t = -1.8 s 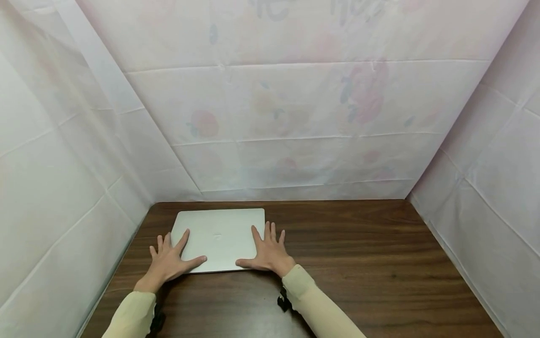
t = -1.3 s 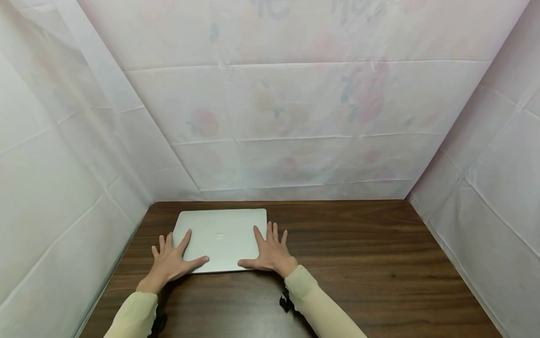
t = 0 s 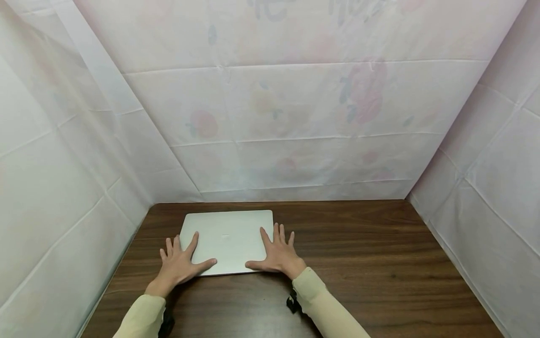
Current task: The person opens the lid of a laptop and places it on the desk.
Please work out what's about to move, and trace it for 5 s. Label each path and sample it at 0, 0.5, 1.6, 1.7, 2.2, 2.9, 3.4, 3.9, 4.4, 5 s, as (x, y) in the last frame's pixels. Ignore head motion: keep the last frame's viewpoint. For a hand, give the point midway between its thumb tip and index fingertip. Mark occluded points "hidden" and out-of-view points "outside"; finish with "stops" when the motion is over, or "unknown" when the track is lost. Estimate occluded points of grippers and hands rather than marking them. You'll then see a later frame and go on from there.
silver laptop: hidden (229, 241) hidden hidden hidden (238, 243) (240, 244) (243, 244) (246, 244) (250, 244)

